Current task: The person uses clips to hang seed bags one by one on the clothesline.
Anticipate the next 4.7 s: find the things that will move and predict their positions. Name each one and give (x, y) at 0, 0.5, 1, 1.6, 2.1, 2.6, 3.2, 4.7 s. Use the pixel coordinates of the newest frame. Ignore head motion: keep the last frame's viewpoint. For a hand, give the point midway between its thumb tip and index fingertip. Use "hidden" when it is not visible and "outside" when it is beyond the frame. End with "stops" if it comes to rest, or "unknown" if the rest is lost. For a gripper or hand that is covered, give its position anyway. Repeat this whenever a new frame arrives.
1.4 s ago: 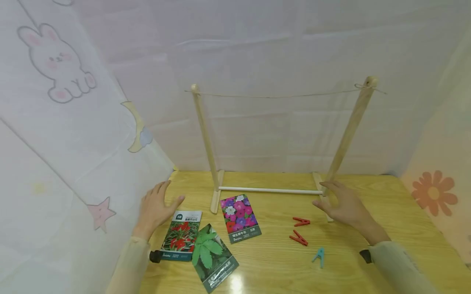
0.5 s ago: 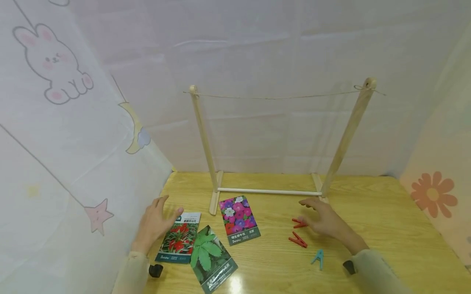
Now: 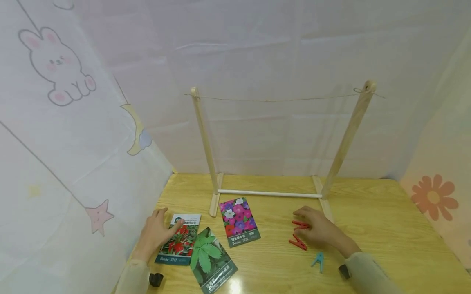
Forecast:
red flower seed packet: (179, 239) (179, 239) (178, 239) (177, 239) (176, 240) (175, 238) (172, 233) (185, 211)
red clothespin: (301, 225) (300, 225) (299, 223) (299, 223) (299, 220) (298, 216) (293, 210) (286, 196)
left hand: (178, 215) (178, 224) (178, 229) (178, 229) (171, 227) (169, 224) (165, 219) (176, 200)
right hand: (299, 224) (298, 227) (296, 228) (295, 229) (296, 225) (295, 220) (292, 214) (285, 199)

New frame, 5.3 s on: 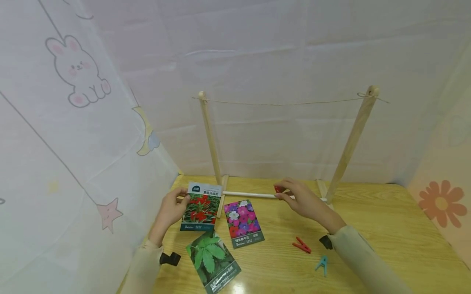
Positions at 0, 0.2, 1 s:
red flower seed packet: (202, 207) (203, 205) (210, 188)
red clothespin: (279, 189) (276, 187) (263, 169)
left hand: (194, 196) (195, 193) (198, 179)
right hand: (279, 194) (276, 191) (264, 167)

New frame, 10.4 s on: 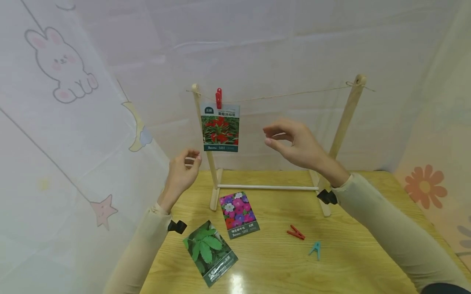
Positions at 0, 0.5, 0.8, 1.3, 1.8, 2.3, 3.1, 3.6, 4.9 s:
left hand: (205, 156) (205, 162) (206, 169) (205, 181) (201, 192) (199, 204) (197, 223) (198, 234) (198, 243)
right hand: (269, 138) (276, 154) (283, 164) (295, 183) (303, 200) (306, 222) (312, 248) (315, 255) (314, 257)

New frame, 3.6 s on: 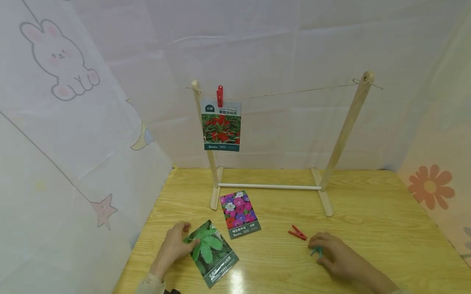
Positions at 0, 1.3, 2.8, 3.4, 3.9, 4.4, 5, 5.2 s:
green leaf seed packet: (212, 253) (212, 253) (208, 246) (210, 235) (219, 218) (228, 205) (237, 189) (238, 186)
blue clothespin: (318, 251) (316, 252) (316, 241) (320, 233) (316, 210) (321, 194) (318, 175) (315, 171)
left hand: (198, 234) (198, 243) (194, 233) (196, 224) (206, 206) (215, 195) (225, 177) (227, 174)
right hand: (317, 257) (316, 259) (318, 245) (321, 231) (321, 209) (328, 193) (325, 174) (323, 170)

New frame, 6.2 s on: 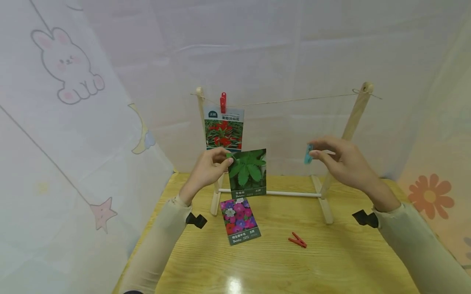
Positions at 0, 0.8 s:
green leaf seed packet: (247, 173) (257, 162)
blue clothespin: (308, 154) (303, 136)
left hand: (237, 159) (247, 145)
right hand: (315, 151) (311, 131)

